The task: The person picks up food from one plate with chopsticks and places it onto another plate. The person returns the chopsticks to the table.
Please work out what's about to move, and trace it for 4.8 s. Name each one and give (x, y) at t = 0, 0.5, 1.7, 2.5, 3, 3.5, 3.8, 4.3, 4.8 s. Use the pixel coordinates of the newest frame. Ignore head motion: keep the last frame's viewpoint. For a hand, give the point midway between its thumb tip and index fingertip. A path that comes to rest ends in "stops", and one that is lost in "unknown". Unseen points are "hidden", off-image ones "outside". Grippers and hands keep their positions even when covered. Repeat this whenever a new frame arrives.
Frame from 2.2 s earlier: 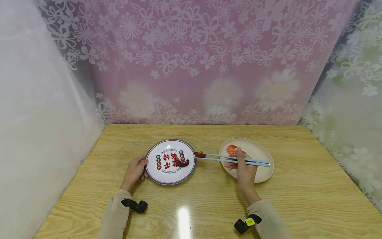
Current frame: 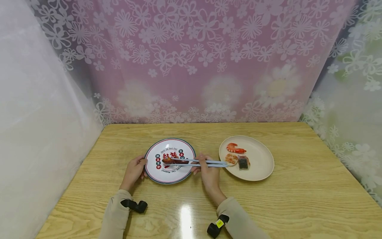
light blue chopsticks: (200, 163) (197, 163) (210, 159) (243, 150) (256, 148) (269, 154) (269, 156) (267, 155) (272, 155)
right hand: (201, 156) (200, 156) (213, 151) (248, 142) (261, 140) (272, 145) (273, 149) (270, 147) (276, 149)

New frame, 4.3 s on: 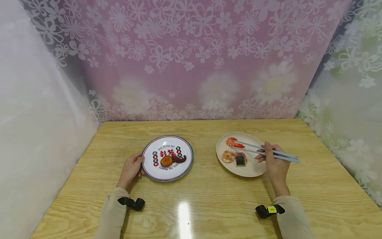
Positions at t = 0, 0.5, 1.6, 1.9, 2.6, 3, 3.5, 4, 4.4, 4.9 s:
light blue chopsticks: (264, 151) (269, 152) (270, 153) (271, 153) (269, 153) (264, 153) (256, 148) (248, 147) (246, 147) (244, 147)
red-orange shrimp: (233, 143) (234, 142) (232, 141) (232, 140) (229, 139) (225, 140) (214, 136) (208, 137) (205, 137) (203, 137)
right hand: (267, 144) (272, 145) (275, 144) (277, 144) (275, 145) (271, 144) (261, 139) (254, 139) (251, 139) (250, 139)

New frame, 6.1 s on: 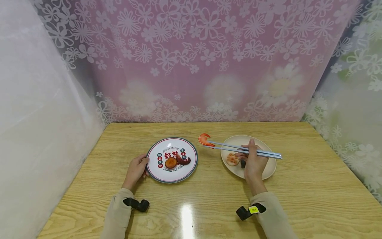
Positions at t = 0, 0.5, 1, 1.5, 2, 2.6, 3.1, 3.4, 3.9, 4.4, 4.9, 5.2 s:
light blue chopsticks: (245, 150) (240, 151) (234, 151) (224, 151) (218, 151) (212, 153) (212, 154) (215, 154) (227, 153) (247, 156) (260, 162) (270, 166)
red-orange shrimp: (205, 140) (201, 142) (197, 143) (189, 146) (184, 147) stops
right hand: (250, 142) (246, 143) (241, 143) (232, 143) (225, 143) (219, 146) (218, 146) (220, 146) (234, 146) (253, 148) (267, 155) (275, 158)

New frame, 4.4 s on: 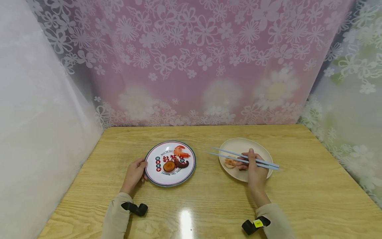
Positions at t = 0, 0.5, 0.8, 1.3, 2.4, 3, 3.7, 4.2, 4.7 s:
light blue chopsticks: (244, 159) (257, 165) (267, 169) (271, 169) (264, 159) (261, 156) (259, 157) (263, 157) (268, 157)
pale peeled shrimp: (230, 163) (230, 163) (230, 163) (230, 163) (230, 161) (229, 158) (229, 153) (229, 150) (229, 148)
right hand: (251, 151) (265, 157) (272, 160) (276, 161) (261, 152) (259, 149) (258, 151) (264, 150) (271, 148)

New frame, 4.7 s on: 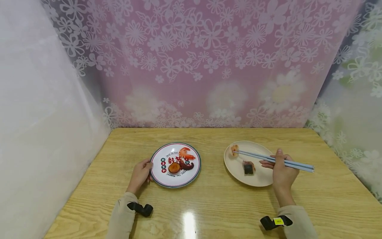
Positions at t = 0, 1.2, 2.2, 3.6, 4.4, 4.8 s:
light blue chopsticks: (274, 160) (267, 157) (268, 156) (258, 156) (252, 157) (249, 157)
pale peeled shrimp: (234, 151) (232, 154) (230, 149) (221, 147) (215, 148) (213, 148)
right hand: (277, 151) (267, 150) (270, 148) (260, 148) (254, 149) (250, 148)

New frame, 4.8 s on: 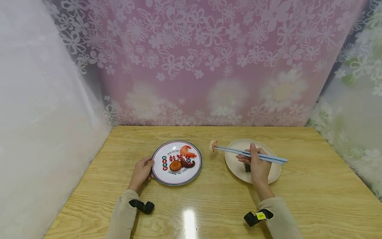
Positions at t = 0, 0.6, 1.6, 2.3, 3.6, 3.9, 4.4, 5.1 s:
light blue chopsticks: (250, 155) (240, 153) (218, 153) (201, 157) (202, 156) (202, 156) (222, 155) (268, 172)
pale peeled shrimp: (214, 146) (204, 146) (185, 151) (171, 155) stops
right hand: (251, 146) (241, 145) (220, 147) (204, 151) (205, 150) (206, 150) (228, 148) (274, 165)

